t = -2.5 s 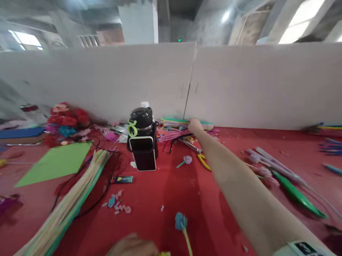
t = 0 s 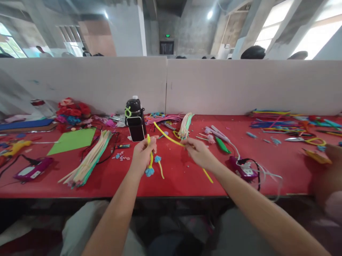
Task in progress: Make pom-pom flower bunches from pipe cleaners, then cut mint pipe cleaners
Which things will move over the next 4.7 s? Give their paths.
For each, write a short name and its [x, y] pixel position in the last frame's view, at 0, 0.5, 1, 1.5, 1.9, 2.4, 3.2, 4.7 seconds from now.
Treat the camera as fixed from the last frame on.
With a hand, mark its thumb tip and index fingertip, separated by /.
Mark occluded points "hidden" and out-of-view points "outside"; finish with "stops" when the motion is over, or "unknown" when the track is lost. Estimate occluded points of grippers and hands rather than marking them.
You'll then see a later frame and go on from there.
yellow pipe cleaner: [184, 146] [203, 191] [219, 194] [203, 187] [199, 186] [193, 185] [202, 184] [209, 189]
yellow stem with two blue pom-poms: [151, 161] [167, 176] [170, 169] [178, 177] [174, 173] [175, 157] [182, 163] [180, 162]
left hand: [155, 140]/[158, 144] [177, 154]/[176, 163] [173, 154]/[179, 162] [190, 181]/[180, 190] [176, 173]/[174, 169] [176, 156]/[174, 156] [187, 172]/[183, 163] [180, 173]/[181, 161]
right hand: [186, 148]/[179, 148] [178, 160]/[174, 151] [191, 159]/[188, 162] [179, 170]/[180, 170] [178, 168]/[183, 173] [183, 157]/[185, 163] [182, 157]/[187, 162] [184, 157]/[184, 160]

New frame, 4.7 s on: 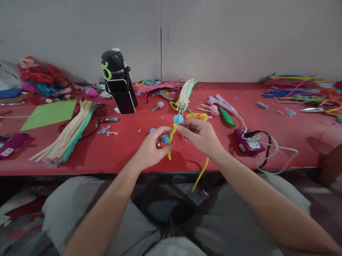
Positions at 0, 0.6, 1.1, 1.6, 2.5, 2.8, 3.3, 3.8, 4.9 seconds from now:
yellow pipe cleaner: [206, 164] [205, 162] [205, 165] [207, 171] [190, 157] [195, 159] [202, 160] [228, 157] [198, 166]
yellow stem with two blue pom-poms: [172, 134] [175, 146] [174, 154] [179, 155] [182, 126] [181, 124] [177, 132] [177, 127] [180, 125]
left hand: [172, 146]/[174, 133] [176, 136]/[171, 140] [171, 146]/[173, 131] [171, 143]/[168, 131] [173, 137]/[167, 134] [174, 136]/[172, 134] [177, 145]/[174, 148] [174, 143]/[174, 139] [174, 140]/[173, 134]
right hand: [176, 127]/[178, 131] [172, 136]/[174, 141] [170, 146]/[174, 147] [170, 137]/[175, 142] [173, 132]/[174, 137] [174, 130]/[180, 139] [170, 137]/[180, 146] [172, 136]/[173, 142] [171, 134]/[175, 139]

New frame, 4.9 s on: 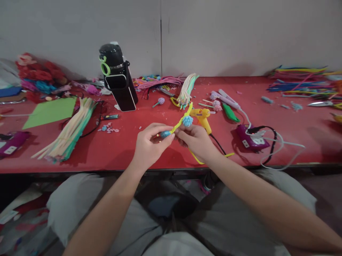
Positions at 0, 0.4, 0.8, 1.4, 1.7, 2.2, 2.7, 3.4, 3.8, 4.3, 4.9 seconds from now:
yellow pipe cleaner: [200, 162] [198, 163] [193, 166] [198, 168] [200, 167] [197, 167] [194, 166] [183, 144] [174, 137] [173, 136] [205, 173]
yellow stem with two blue pom-poms: [181, 121] [182, 120] [180, 119] [178, 119] [178, 119] [178, 119] [177, 122] [174, 135] [178, 132] [179, 129] [171, 141]
left hand: [175, 136]/[174, 130] [174, 134]/[173, 130] [169, 133]/[171, 131] [168, 134]/[171, 130] [169, 135]/[172, 132] [172, 136]/[173, 132] [167, 133]/[170, 132] [171, 135]/[173, 134] [172, 135]/[172, 132] [172, 134]/[172, 131] [169, 142]/[175, 134]
right hand: [173, 130]/[176, 135] [174, 129]/[177, 137] [170, 129]/[172, 137] [170, 133]/[168, 135] [171, 133]/[171, 136] [172, 131]/[174, 136] [169, 138]/[172, 143] [177, 144]/[173, 146] [179, 141]/[176, 145] [177, 142]/[176, 145] [177, 140]/[177, 142]

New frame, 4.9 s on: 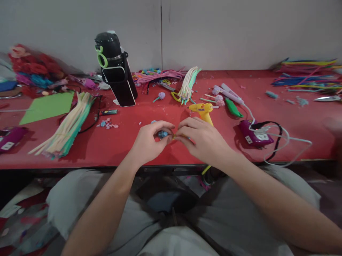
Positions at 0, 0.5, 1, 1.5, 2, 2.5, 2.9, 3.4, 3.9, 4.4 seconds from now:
yellow pipe cleaner: [206, 169] [223, 168] [215, 162] [217, 182] [205, 106] [200, 112] [238, 128] [179, 132] [174, 129] [183, 142]
yellow stem with two blue pom-poms: [171, 137] [185, 147] [188, 126] [175, 123] [189, 143] [182, 122] [176, 133] [193, 132] [174, 128] [190, 150]
left hand: [169, 137]/[175, 129] [175, 141]/[179, 133] [176, 129]/[173, 122] [166, 126]/[167, 122] [181, 140]/[178, 133] [170, 124]/[165, 118] [170, 133]/[173, 127] [174, 133]/[172, 124] [164, 129]/[167, 123] [179, 147]/[179, 140]
right hand: [178, 136]/[178, 138] [176, 140]/[180, 145] [176, 127]/[181, 133] [171, 136]/[173, 147] [184, 131]/[184, 136] [175, 136]/[173, 139] [183, 130]/[180, 131] [180, 139]/[186, 144] [183, 130]/[181, 132] [184, 135]/[186, 138]

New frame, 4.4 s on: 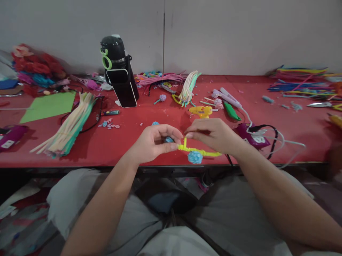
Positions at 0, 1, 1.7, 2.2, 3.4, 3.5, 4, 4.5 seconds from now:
yellow pipe cleaner: [185, 142] [184, 134] [172, 135] [186, 134] [184, 131] [181, 131] [166, 140] [180, 127]
yellow stem with two blue pom-poms: [191, 150] [186, 142] [172, 124] [185, 141] [187, 143] [187, 143] [169, 127] [175, 134]
left hand: [181, 147]/[181, 140] [175, 138]/[176, 133] [162, 124]/[163, 120] [174, 138]/[175, 136] [180, 132]/[173, 135] [179, 132]/[173, 134] [170, 123]/[166, 127] [173, 126]/[167, 130]
right hand: [185, 136]/[187, 139] [187, 132]/[183, 133] [170, 142]/[177, 152] [186, 130]/[187, 136] [187, 124]/[188, 139] [185, 123]/[185, 136] [165, 147]/[172, 160] [184, 127]/[183, 134]

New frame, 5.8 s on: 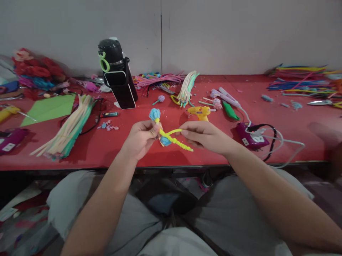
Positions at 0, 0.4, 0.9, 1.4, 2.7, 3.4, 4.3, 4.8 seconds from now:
yellow pipe cleaner: [175, 131] [167, 138] [173, 130] [168, 127] [175, 135] [171, 132] [168, 135] [180, 150]
yellow stem with two blue pom-poms: [168, 137] [164, 128] [163, 124] [166, 124] [160, 122] stops
left hand: [164, 124]/[158, 130] [162, 118]/[157, 124] [159, 117]/[157, 120] [172, 127]/[165, 121] [160, 116]/[160, 118] [164, 120]/[163, 125] [164, 121]/[162, 124] [164, 120]/[161, 122]
right hand: [180, 134]/[176, 138] [165, 142]/[168, 152] [176, 138]/[178, 145] [178, 141]/[177, 145] [174, 130]/[177, 135] [176, 133]/[174, 136] [168, 138]/[172, 145] [171, 134]/[173, 144]

